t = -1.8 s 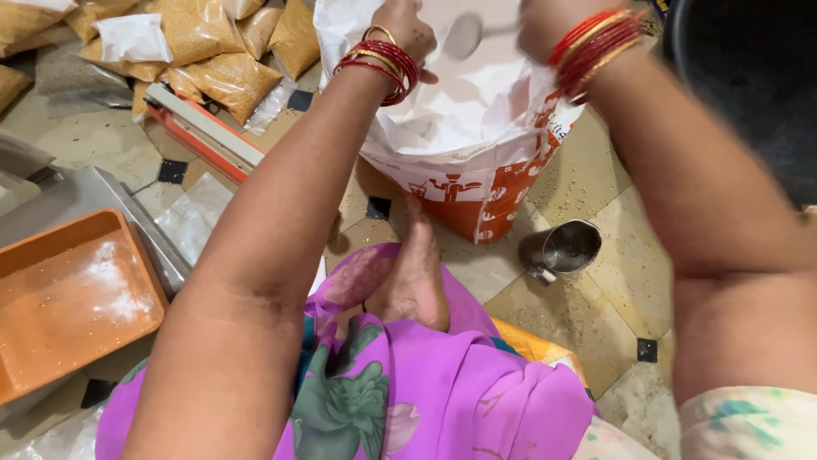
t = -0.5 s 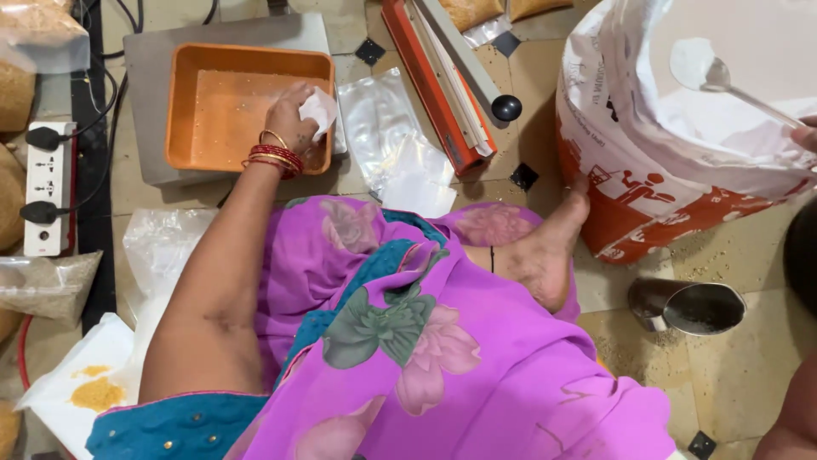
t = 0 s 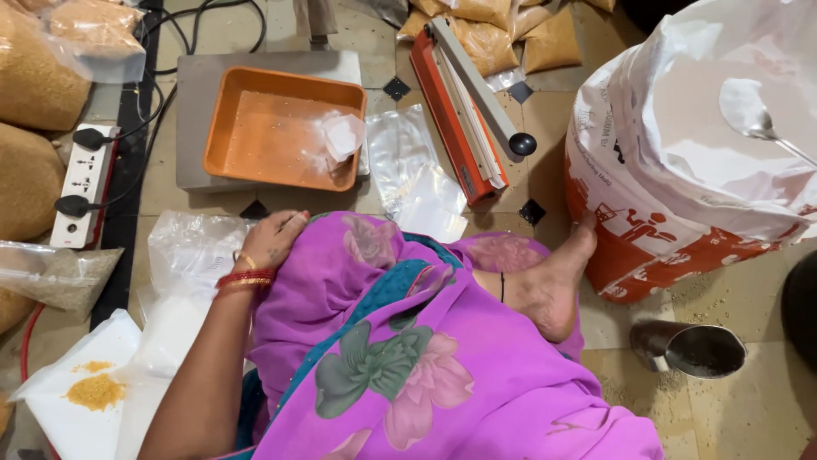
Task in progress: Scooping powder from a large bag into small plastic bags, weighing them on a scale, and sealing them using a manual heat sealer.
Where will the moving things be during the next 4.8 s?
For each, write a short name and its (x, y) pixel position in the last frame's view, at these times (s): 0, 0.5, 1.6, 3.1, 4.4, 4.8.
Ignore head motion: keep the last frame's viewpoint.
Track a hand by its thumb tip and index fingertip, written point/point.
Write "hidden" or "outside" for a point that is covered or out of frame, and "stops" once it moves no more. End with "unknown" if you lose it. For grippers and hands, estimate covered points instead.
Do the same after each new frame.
metal spoon: hidden (721, 128) (362, 151) (376, 150) hidden hidden
left hand: (303, 218)/(302, 216) (298, 266)/(280, 246) (291, 293)/(258, 262) (291, 293)/(260, 262) (331, 306)/(334, 272) (328, 203)/(315, 174)

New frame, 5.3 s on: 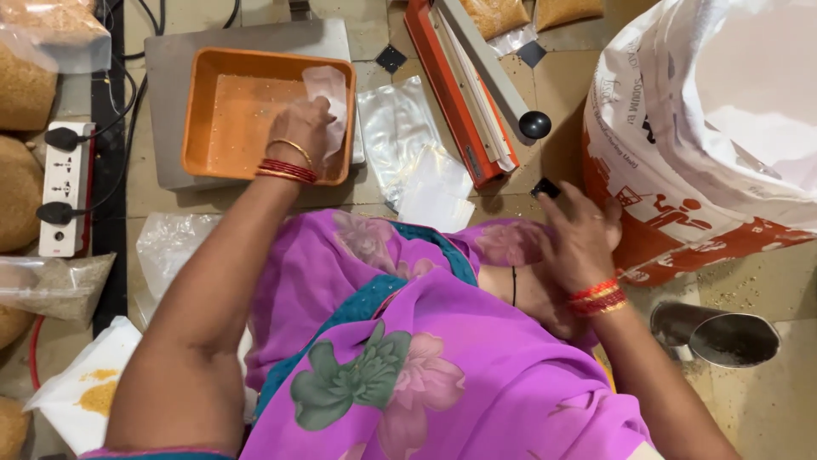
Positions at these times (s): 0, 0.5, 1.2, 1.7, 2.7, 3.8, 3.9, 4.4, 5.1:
small plastic bag of white powder: (328, 105) (422, 165) (436, 164) (455, 153) (440, 123) (443, 118) (443, 118) (444, 120) (448, 125)
red and grey heat sealer: (467, 87) (467, 87) (467, 87) (467, 87) (467, 87) (445, 87) (446, 84) (444, 82) (453, 92)
left hand: (328, 119)/(320, 118) (398, 155)/(393, 155) (416, 154)/(419, 150) (444, 123)/(422, 112) (441, 108)/(426, 127) (443, 112)/(427, 119) (442, 113)/(428, 119) stops
right hand: (534, 232)/(540, 195) (452, 170)/(447, 156) (454, 163)/(454, 162) (473, 142)/(484, 126) (541, 79)/(534, 78) (492, 105)/(501, 110) (492, 104)/(500, 109) (496, 102)/(501, 111) (477, 155)/(470, 161)

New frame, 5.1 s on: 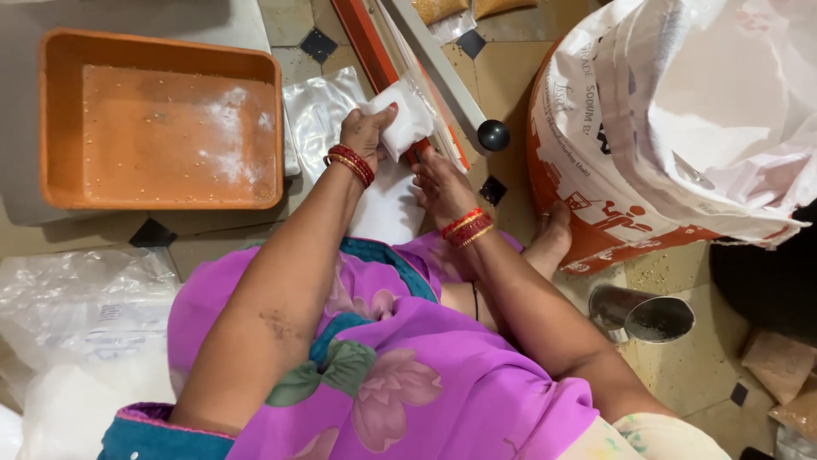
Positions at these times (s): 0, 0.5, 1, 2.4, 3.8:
small plastic bag of white powder: (401, 118) (394, 166) (397, 166) hidden hidden
left hand: (395, 106)/(383, 108) (392, 181)/(379, 168) (398, 173)/(392, 164) (297, 95)/(273, 85) (366, 156)/(353, 159)
right hand: (434, 150)/(427, 154) (402, 177)/(401, 167) (417, 155)/(405, 158) (417, 39)/(412, 38) (391, 151)/(392, 149)

